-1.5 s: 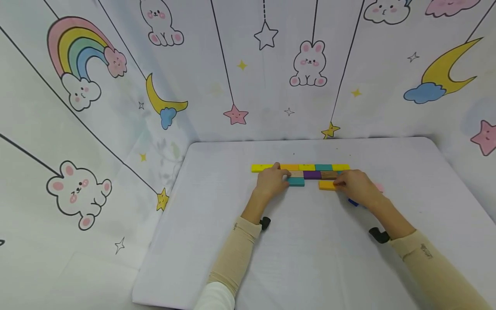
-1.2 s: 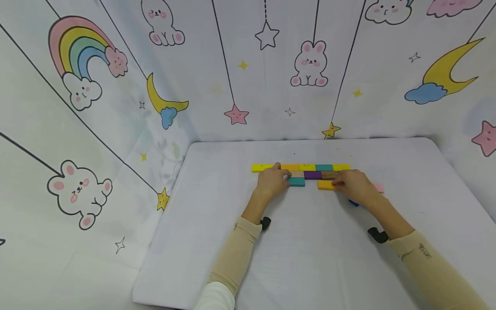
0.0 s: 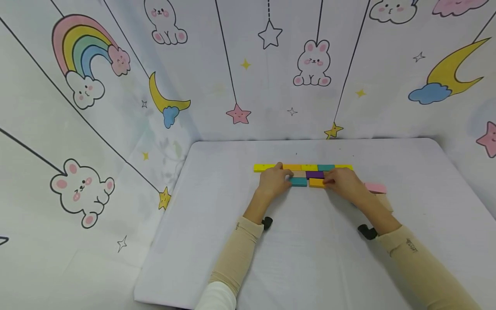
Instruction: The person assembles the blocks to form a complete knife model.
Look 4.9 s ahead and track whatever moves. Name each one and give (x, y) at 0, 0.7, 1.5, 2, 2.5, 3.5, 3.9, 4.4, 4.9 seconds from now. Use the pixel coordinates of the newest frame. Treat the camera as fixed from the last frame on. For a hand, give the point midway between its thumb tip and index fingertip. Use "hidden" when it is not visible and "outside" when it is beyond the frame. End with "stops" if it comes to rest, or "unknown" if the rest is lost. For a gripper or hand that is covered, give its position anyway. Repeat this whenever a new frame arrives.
dark blue rectangular block: (357, 203) (357, 203) (357, 203) (357, 203) (361, 200) (355, 198) (348, 196) (341, 194) (336, 191)
right hand: (327, 184) (324, 184) (339, 186) (354, 192) (363, 197) (363, 199) (355, 198) (347, 195) (342, 193)

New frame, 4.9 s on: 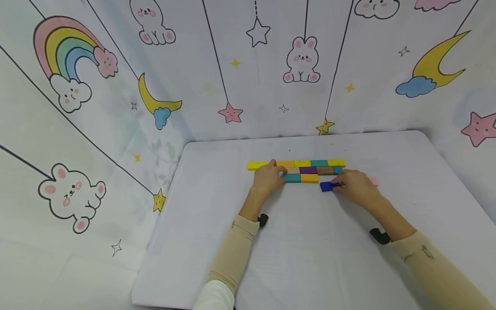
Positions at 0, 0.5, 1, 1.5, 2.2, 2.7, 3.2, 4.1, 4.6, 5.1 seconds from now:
right hand: (335, 188) (334, 185) (334, 185) (337, 184) (335, 181) (334, 179) (334, 177) (347, 180) (360, 183) (367, 189)

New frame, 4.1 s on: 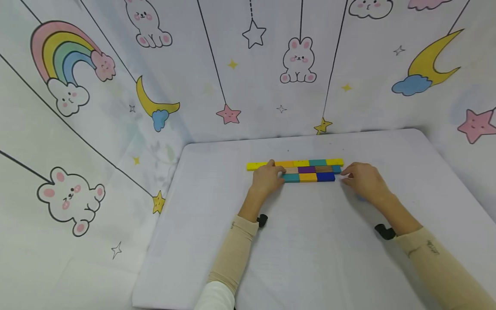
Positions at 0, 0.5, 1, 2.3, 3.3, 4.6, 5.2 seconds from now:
natural wood rectangular block: hidden hidden hidden (374, 195) (374, 197) (357, 203) (344, 202)
small light blue square block: hidden (364, 196) (364, 196) (364, 196) (364, 196) (346, 195) (340, 190)
right hand: (345, 179) (358, 182) (365, 188) (373, 193) (377, 199) (360, 208) (347, 205)

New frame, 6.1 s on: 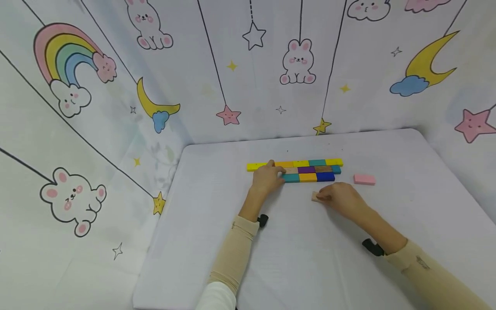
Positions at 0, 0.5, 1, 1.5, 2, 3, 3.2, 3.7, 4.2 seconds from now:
natural wood rectangular block: (320, 197) (311, 194) (306, 191) (300, 189) (296, 187) (291, 186) stops
right hand: (322, 199) (315, 195) (309, 191) (302, 189) (298, 188) (293, 185) (293, 185) (293, 186) (304, 185)

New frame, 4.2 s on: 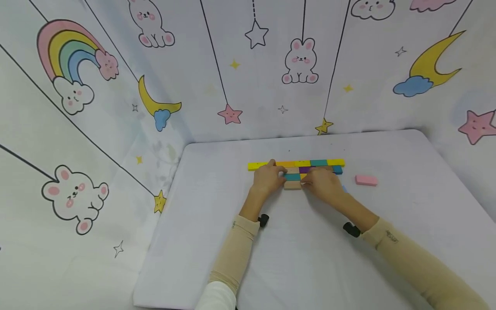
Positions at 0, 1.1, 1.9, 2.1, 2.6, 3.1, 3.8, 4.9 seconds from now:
pink rectangular block: (366, 180) (366, 180) (364, 180) (363, 179) (356, 179) (351, 180) (347, 181) (339, 186)
right hand: (305, 185) (360, 172) (369, 179) (368, 178) (360, 179) (354, 180) (351, 183) (343, 188)

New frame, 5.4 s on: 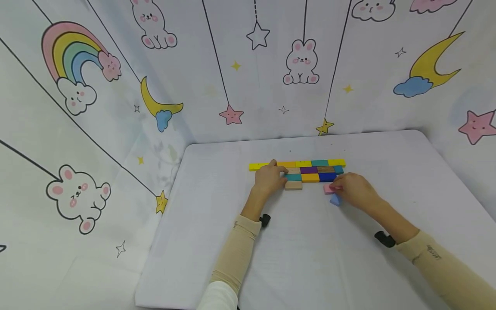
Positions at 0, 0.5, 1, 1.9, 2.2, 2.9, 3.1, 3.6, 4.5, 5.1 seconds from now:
pink rectangular block: (332, 189) (322, 189) (318, 187) (310, 184) stops
small light blue square block: (336, 199) (334, 203) (334, 203) (334, 203) (334, 203) (334, 203) (334, 203) (335, 200) (335, 193) (330, 189)
right hand: (335, 190) (327, 190) (321, 188) (314, 186) (314, 185) (318, 186) (324, 189) (336, 201) (339, 196) (335, 190)

